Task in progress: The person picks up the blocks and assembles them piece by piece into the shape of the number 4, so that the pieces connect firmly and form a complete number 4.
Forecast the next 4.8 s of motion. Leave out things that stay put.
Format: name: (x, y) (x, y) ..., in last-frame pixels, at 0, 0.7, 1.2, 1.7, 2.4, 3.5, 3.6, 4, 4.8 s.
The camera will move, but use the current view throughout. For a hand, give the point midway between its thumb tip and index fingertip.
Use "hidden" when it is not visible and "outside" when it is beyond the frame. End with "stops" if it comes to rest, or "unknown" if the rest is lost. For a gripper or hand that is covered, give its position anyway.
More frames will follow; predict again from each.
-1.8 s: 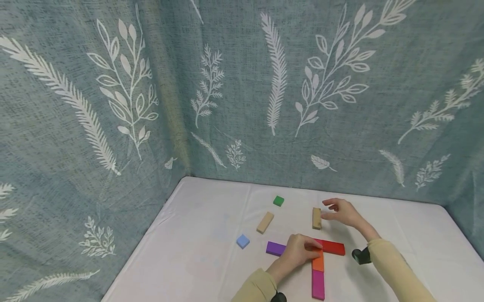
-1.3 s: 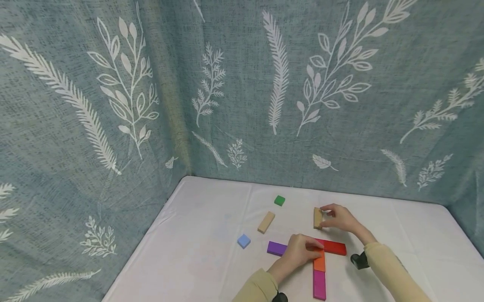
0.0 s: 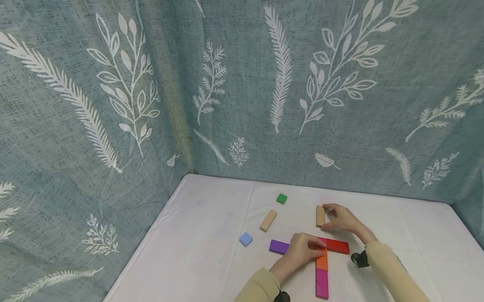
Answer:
plain wooden rectangular block: (321, 216) (321, 216) (323, 209) (325, 205) (326, 202) (324, 215) (323, 217) (323, 221) (321, 224)
right hand: (310, 215) (311, 215) (312, 208) (315, 203) (315, 200) (313, 213) (313, 214) (312, 219) (311, 223)

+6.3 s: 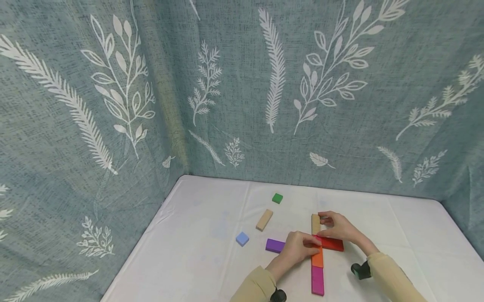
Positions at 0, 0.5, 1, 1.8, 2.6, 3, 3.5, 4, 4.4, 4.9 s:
left hand: (309, 244) (308, 245) (308, 245) (308, 245) (308, 244) (309, 242) (309, 242) (310, 242) (312, 240) (308, 226)
right hand: (306, 222) (306, 221) (312, 212) (314, 227) (309, 234) stops

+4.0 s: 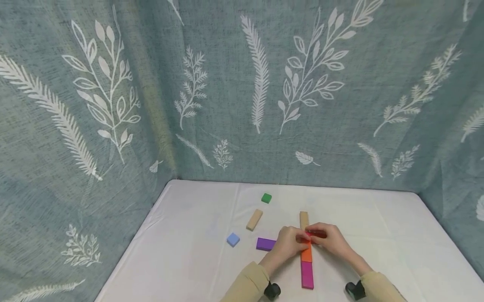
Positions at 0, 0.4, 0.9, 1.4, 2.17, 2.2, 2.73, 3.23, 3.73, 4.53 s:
left hand: (298, 240) (299, 238) (295, 224) (279, 218) (259, 220) (259, 221) (256, 232) (255, 239) stops

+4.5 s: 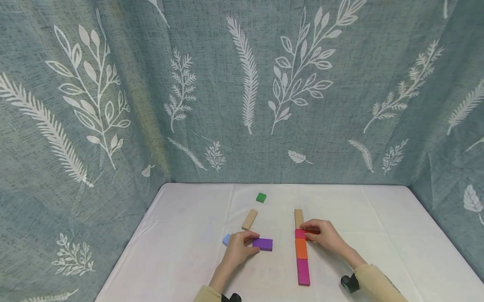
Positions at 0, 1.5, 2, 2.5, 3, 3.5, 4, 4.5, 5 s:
purple rectangular block: (262, 244) (273, 224) (282, 221) (284, 226) (285, 229) (285, 233) stops
left hand: (250, 240) (258, 221) (267, 217) (269, 221) (271, 225) (272, 228) stops

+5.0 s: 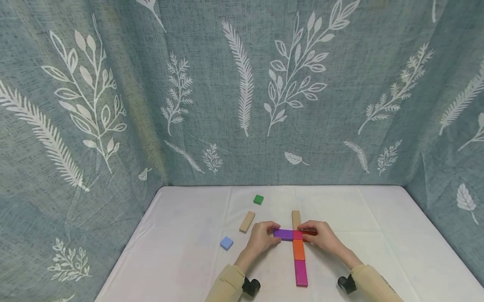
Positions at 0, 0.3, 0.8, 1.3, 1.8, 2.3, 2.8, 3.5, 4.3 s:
left hand: (270, 231) (270, 230) (270, 222) (260, 216) (233, 210) (213, 210) (215, 227) (218, 238) (219, 240)

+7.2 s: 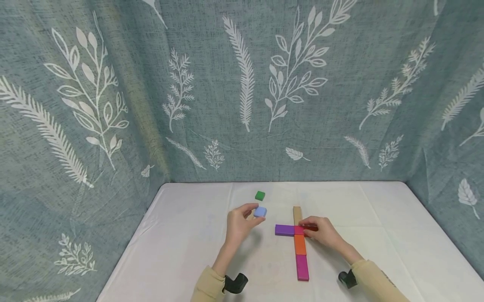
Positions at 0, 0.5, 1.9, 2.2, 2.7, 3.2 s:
light blue square block: (260, 212) (265, 218) (269, 225) stops
left hand: (252, 210) (256, 216) (261, 223) stops

